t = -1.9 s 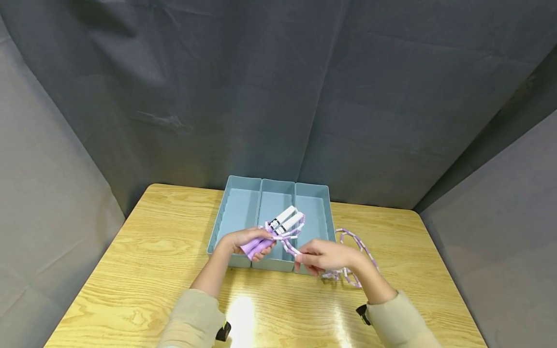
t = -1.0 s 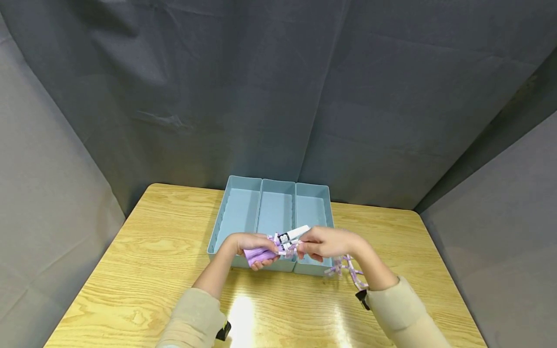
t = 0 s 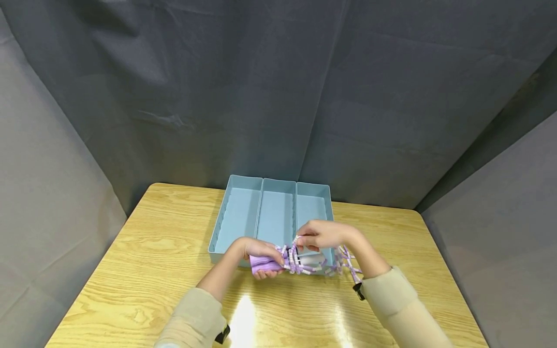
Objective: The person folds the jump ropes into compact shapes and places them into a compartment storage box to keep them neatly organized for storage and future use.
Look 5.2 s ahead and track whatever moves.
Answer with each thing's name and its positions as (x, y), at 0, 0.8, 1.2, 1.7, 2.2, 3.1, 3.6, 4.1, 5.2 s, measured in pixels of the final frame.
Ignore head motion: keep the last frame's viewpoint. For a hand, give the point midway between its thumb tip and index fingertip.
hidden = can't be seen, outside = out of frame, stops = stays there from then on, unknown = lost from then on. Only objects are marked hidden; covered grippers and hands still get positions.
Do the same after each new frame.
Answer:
purple and white beaded jump rope: (292, 259) (293, 261) (293, 261) (292, 261) (291, 261) (289, 256) (287, 249) (285, 244) (278, 232)
left hand: (289, 266) (291, 269) (290, 270) (289, 270) (288, 269) (286, 264) (286, 260) (284, 254) (279, 243)

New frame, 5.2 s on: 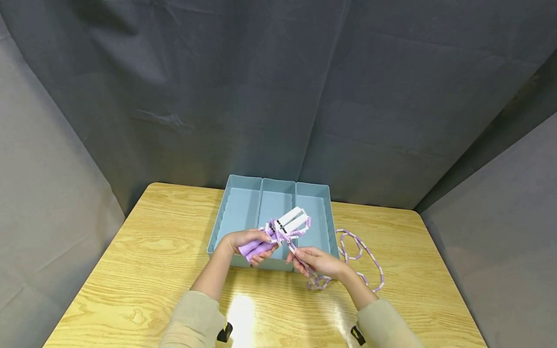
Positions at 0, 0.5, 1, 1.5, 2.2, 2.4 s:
purple and white beaded jump rope: (278, 232) (274, 228) stops
right hand: (301, 256) (303, 259) (307, 261) (312, 263) stops

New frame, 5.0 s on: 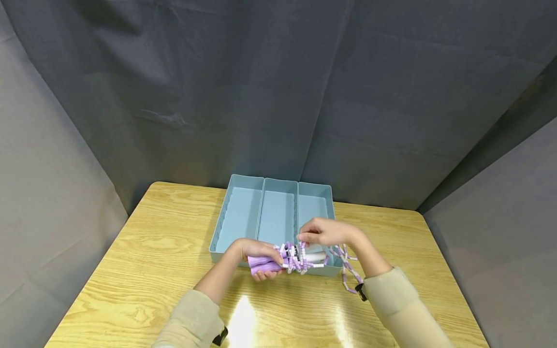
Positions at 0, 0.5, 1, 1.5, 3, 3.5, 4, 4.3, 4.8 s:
purple and white beaded jump rope: (292, 257) (292, 258) (292, 258) (292, 260) (289, 253) (287, 248) (286, 246) (285, 243) (283, 239)
left hand: (288, 265) (289, 266) (288, 267) (287, 268) (284, 262) (282, 259) (282, 258) (282, 255) (282, 252)

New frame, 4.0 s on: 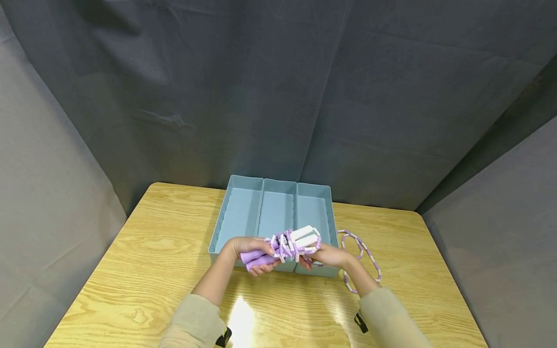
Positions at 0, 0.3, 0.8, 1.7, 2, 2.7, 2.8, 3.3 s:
purple and white beaded jump rope: (285, 246) (284, 243) (282, 238) (277, 230) (274, 226) stops
left hand: (281, 258) (281, 255) (281, 251) (277, 243) (276, 240) stops
right hand: (310, 256) (308, 258) (304, 261) stops

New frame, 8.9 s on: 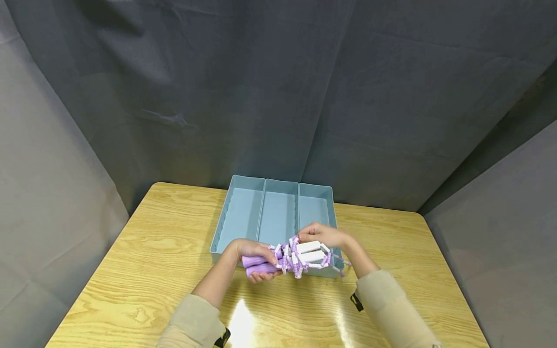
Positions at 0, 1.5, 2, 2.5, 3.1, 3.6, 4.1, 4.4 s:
purple and white beaded jump rope: (291, 258) (289, 253) (290, 252) (290, 252) (289, 247) (287, 241) stops
left hand: (283, 267) (283, 262) (283, 262) (284, 262) (284, 258) (285, 254) stops

